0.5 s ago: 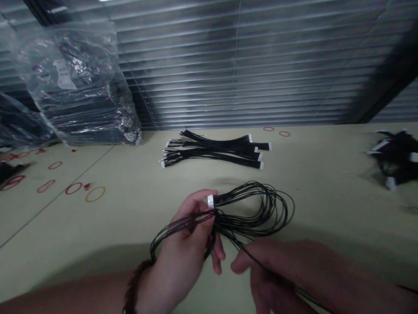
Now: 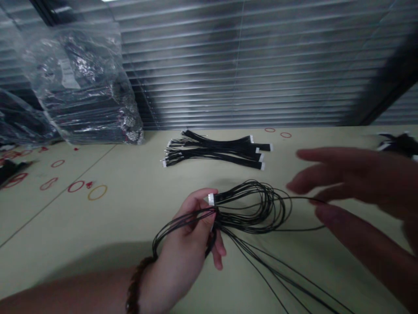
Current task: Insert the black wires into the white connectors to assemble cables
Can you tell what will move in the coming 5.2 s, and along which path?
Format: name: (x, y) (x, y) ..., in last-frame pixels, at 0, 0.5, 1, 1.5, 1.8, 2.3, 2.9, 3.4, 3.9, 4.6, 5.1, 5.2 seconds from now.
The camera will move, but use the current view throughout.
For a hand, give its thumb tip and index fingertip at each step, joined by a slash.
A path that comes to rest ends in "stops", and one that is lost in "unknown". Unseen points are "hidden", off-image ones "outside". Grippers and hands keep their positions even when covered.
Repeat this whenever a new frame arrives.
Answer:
black wire harness with white connectors: (232, 223) (233, 227) (237, 228) (240, 232) (244, 246) (245, 251) (238, 231) (236, 228) (235, 229) (240, 232) stops
left hand: (217, 210)/(214, 198) (225, 218)/(224, 207) (223, 216)/(222, 205) (227, 219)/(227, 209) (232, 234)/(239, 224) (236, 235)/(241, 225) (228, 219)/(226, 207) (228, 221)/(226, 208) (228, 220)/(226, 209) (226, 219)/(222, 206) (227, 219)/(225, 207) (226, 220)/(226, 208)

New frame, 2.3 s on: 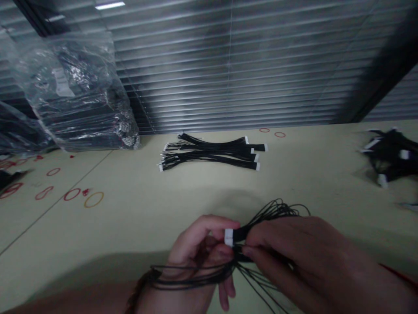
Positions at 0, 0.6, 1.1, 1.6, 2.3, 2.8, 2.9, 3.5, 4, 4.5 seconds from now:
black wire harness with white connectors: (239, 253) (233, 233) (231, 230) (230, 231) (234, 235) (235, 233) (236, 233) (238, 245) (237, 249) (238, 250)
left hand: (230, 238)/(235, 227) (223, 222)/(221, 210) (223, 223)/(221, 211) (223, 223)/(221, 212) (221, 222)/(217, 209) (222, 222)/(220, 210) (220, 223)/(220, 211) (217, 234)/(222, 221) (216, 237)/(223, 225) (219, 238)/(226, 226)
right hand: (259, 239)/(249, 254) (253, 254)/(254, 281) (251, 247)/(249, 264) (254, 254)/(247, 267) (313, 232)/(319, 261) unknown

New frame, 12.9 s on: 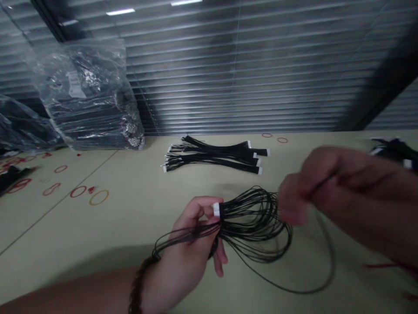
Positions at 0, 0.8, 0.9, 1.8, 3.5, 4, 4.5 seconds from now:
black wire harness with white connectors: (236, 229) (238, 243) (238, 246) (240, 250) outside hidden hidden
black wire harness with white connectors: (217, 150) (217, 150) (217, 150) (217, 150) (217, 150) (244, 137) (220, 95)
left hand: (224, 217)/(220, 209) (221, 227)/(226, 211) (223, 230)/(227, 211) (227, 238)/(232, 219) unknown

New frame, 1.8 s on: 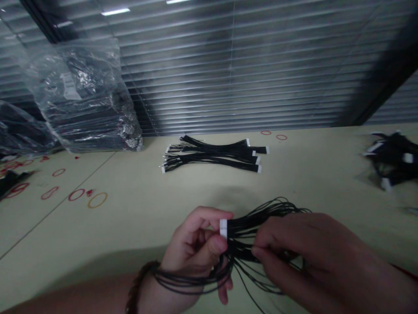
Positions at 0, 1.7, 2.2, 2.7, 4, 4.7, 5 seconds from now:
black wire harness with white connectors: (240, 249) outside hidden hidden hidden hidden hidden
black wire harness with white connectors: (217, 148) (217, 148) (217, 143) (204, 107) (371, 29) (291, 82) (272, 97)

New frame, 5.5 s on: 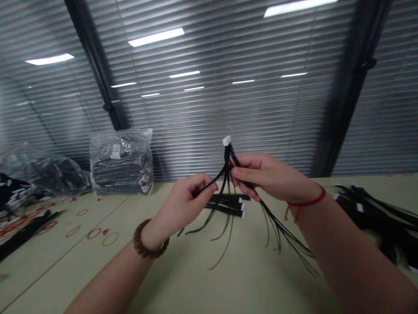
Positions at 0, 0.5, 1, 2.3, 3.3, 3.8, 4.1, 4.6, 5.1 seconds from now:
black wire harness with white connectors: (230, 176) (234, 186) (235, 186) (232, 186) (222, 199) (215, 203) (213, 207) (212, 201) (211, 199)
left hand: (217, 186)/(215, 195) (225, 198)/(221, 203) (225, 199)/(216, 198) (208, 185)/(210, 180) (200, 182)/(219, 164) (211, 184)/(215, 173) (207, 184)/(209, 180) (203, 186)/(208, 186) (197, 185)/(206, 188)
right hand: (228, 174)/(232, 182) (222, 187)/(222, 183) (217, 178)/(219, 182) (215, 184)/(227, 191) (216, 177)/(207, 191) (210, 186)/(214, 197) (210, 188)/(210, 197) (220, 183)/(214, 189) (215, 183)/(212, 188)

